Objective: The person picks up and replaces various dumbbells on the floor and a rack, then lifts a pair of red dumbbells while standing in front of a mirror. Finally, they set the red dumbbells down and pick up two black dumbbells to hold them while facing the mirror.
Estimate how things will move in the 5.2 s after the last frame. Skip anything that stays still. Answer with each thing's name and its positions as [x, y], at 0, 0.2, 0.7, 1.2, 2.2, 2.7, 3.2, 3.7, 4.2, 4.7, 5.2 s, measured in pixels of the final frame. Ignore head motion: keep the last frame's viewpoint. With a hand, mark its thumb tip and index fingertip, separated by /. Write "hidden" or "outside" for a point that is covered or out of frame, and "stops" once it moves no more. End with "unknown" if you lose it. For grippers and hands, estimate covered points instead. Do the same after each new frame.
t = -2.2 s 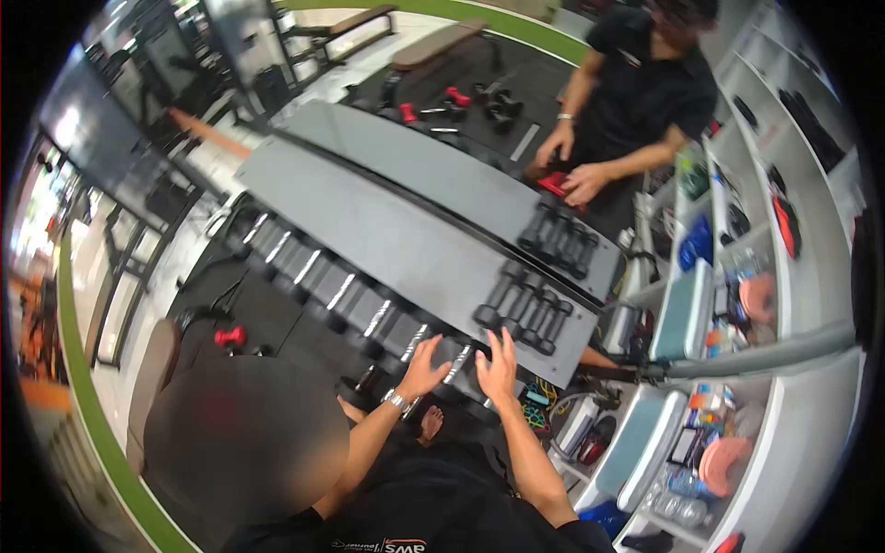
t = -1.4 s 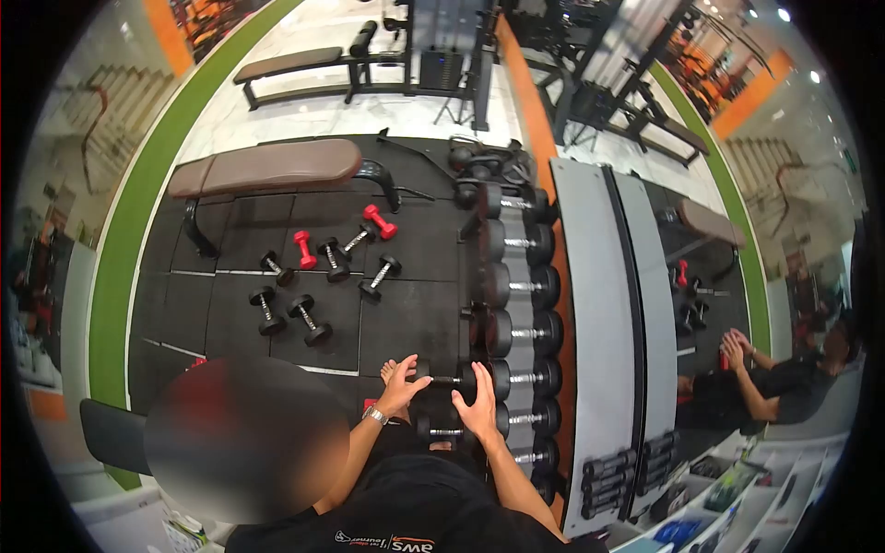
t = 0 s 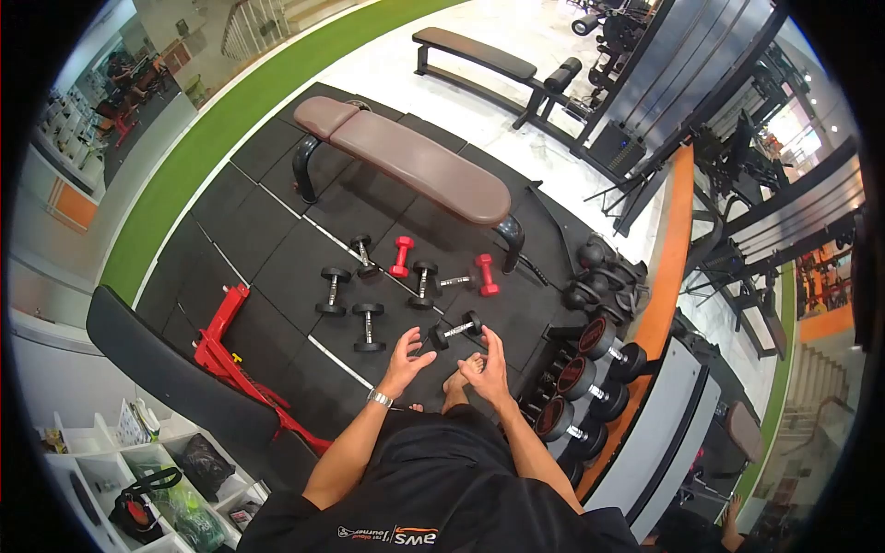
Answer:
left hand: [434, 356]/[418, 329] [459, 331]/[440, 304] [452, 308]/[430, 290] [406, 270]/[390, 257] [450, 261]/[422, 237] [428, 257]/[408, 227] [420, 268]/[405, 241] [439, 278]/[428, 256] [431, 275]/[419, 256] [390, 249]/[370, 241] [376, 245]/[360, 248]
right hand: [462, 364]/[486, 327] [478, 335]/[505, 296] [460, 313]/[485, 273] [429, 276]/[459, 249] [469, 247]/[470, 224] [444, 259]/[441, 231] [444, 266]/[447, 243] [444, 270]/[456, 254] [441, 267]/[456, 266] [454, 259]/[452, 261] [461, 275]/[456, 278]

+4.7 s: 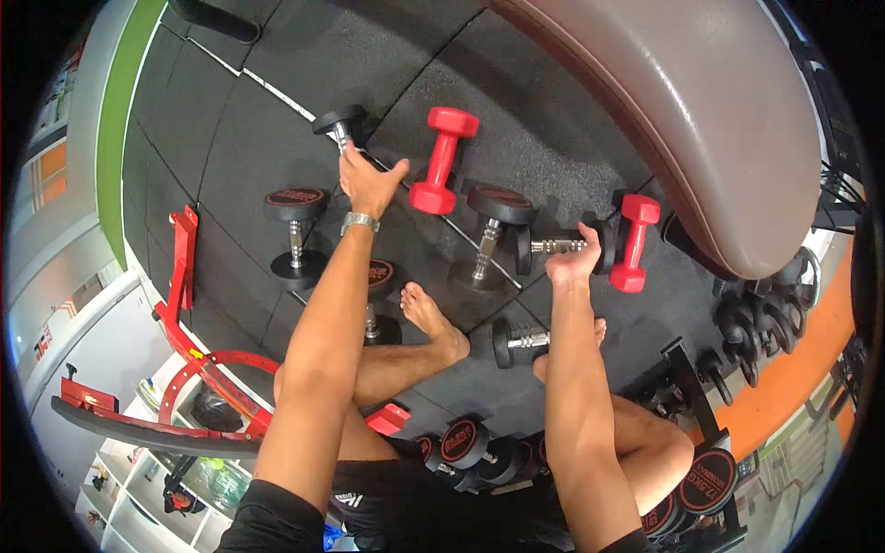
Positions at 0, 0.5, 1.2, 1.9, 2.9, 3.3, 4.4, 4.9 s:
black 2.5 kg dumbbell with chrome handle: [347, 148] [348, 149] [337, 160] [342, 269] hidden hidden hidden hidden
black 2.5 kg dumbbell with chrome handle: [560, 247] [563, 249] [564, 249] [569, 312] hidden hidden hidden hidden
left hand: [403, 162]/[346, 141] [374, 132]/[337, 137] [346, 141]/[344, 151] [362, 244]/[350, 257] unknown
right hand: [582, 223]/[572, 217] [581, 230]/[568, 233] [572, 231]/[570, 240] [568, 287]/[571, 298] unknown

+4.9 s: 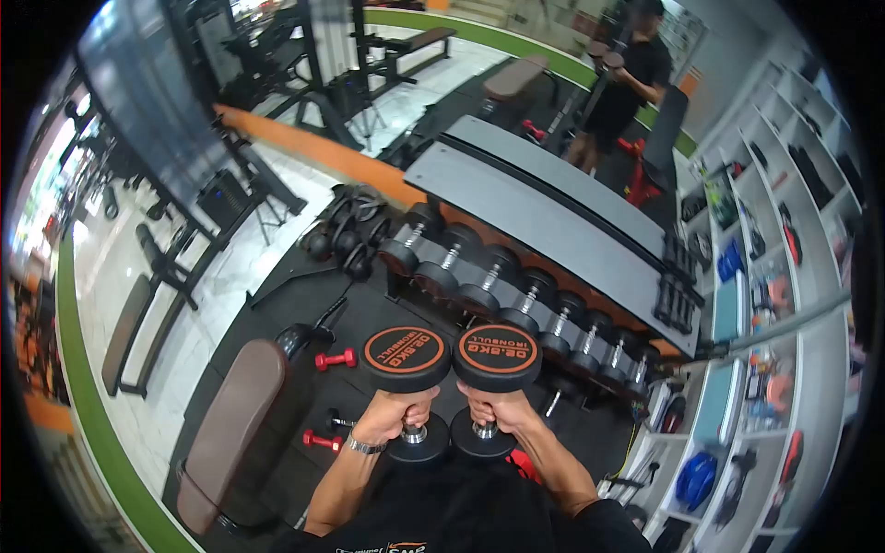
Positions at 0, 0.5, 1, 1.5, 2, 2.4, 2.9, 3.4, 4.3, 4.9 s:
black 2.5 kg dumbbell with chrome handle: [412, 395] [573, 372] [616, 322] [640, 330] [664, 341] [666, 312] [645, 276] [637, 266] [629, 267] [629, 265]
black 2.5 kg dumbbell with chrome handle: [491, 391] [613, 396] [648, 376] [659, 393] [671, 383] [675, 352] [661, 308] [652, 294] [647, 288] [644, 290]
left hand: [434, 390]/[418, 402] [595, 372]/[580, 380] [636, 330]/[631, 336] [654, 340]/[650, 345] [676, 348]/[668, 347] [678, 316]/[670, 314] [656, 276]/[651, 273] [646, 263]/[643, 263] [636, 261]/[633, 266] [636, 260]/[631, 264]
right hand: [458, 386]/[469, 397] [607, 378]/[612, 390] [652, 348]/[647, 350] [668, 362]/[663, 367] [679, 362]/[682, 371] [681, 328]/[686, 339] [665, 282]/[668, 287] [655, 273]/[658, 276] [649, 271]/[652, 274] [650, 270]/[650, 279]

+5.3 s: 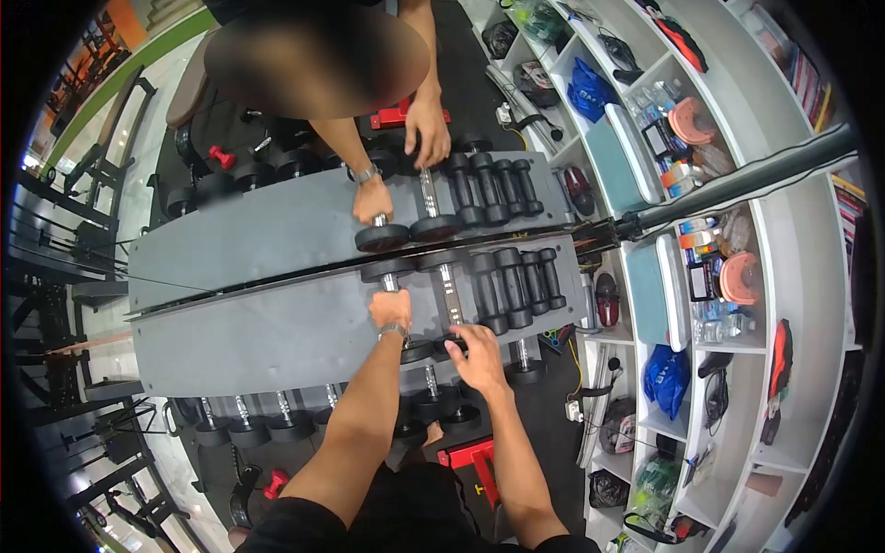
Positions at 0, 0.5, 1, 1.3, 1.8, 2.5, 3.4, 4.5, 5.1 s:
left hand: [398, 296]/[400, 302] [413, 294]/[395, 304] [356, 396]/[355, 389] [357, 462]/[364, 455] [345, 527]/[331, 507] outside/[263, 546] outside outside outside
right hand: [453, 342]/[456, 325] [449, 358]/[448, 338] [448, 479]/[458, 460] [432, 493]/[441, 468] [390, 539]/[384, 510] unknown

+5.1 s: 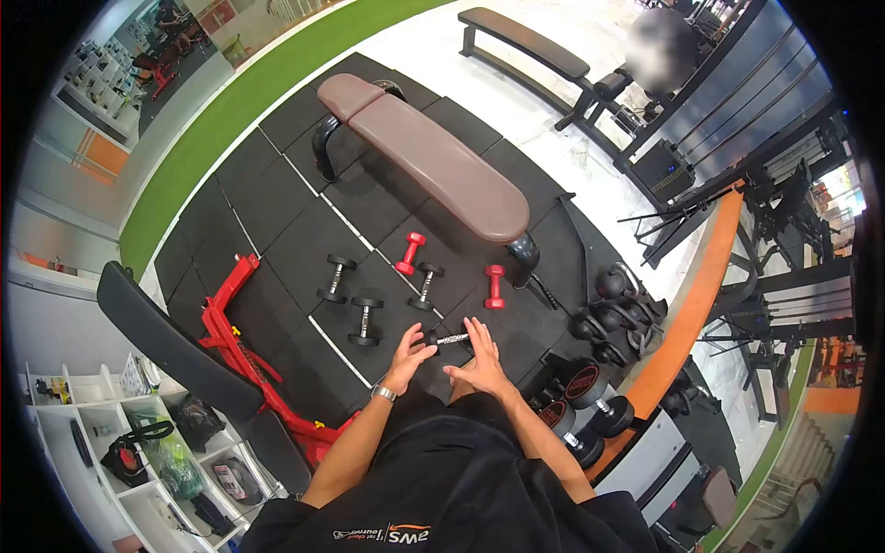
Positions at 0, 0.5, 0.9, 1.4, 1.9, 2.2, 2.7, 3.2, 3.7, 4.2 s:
red hexagonal dumbbell: [495, 286] [495, 286] [495, 286] [495, 286] [495, 286] [495, 286] [494, 286] [506, 295] [501, 292] [482, 298]
left hand: [435, 348]/[420, 325] [459, 329]/[439, 299] [419, 289]/[398, 257] [380, 255]/[361, 228] [403, 253]/[385, 233] [414, 254]/[400, 239] [416, 251]/[403, 244] [414, 253]/[409, 248] stops
right hand: [446, 372]/[468, 321] [453, 342]/[472, 293] [417, 299]/[439, 253] [394, 267]/[417, 228] [426, 261]/[450, 245] [447, 269]/[465, 265] [473, 282]/[494, 276] [491, 284]/[497, 283] [485, 281]/[487, 282] [467, 286]/[468, 285]

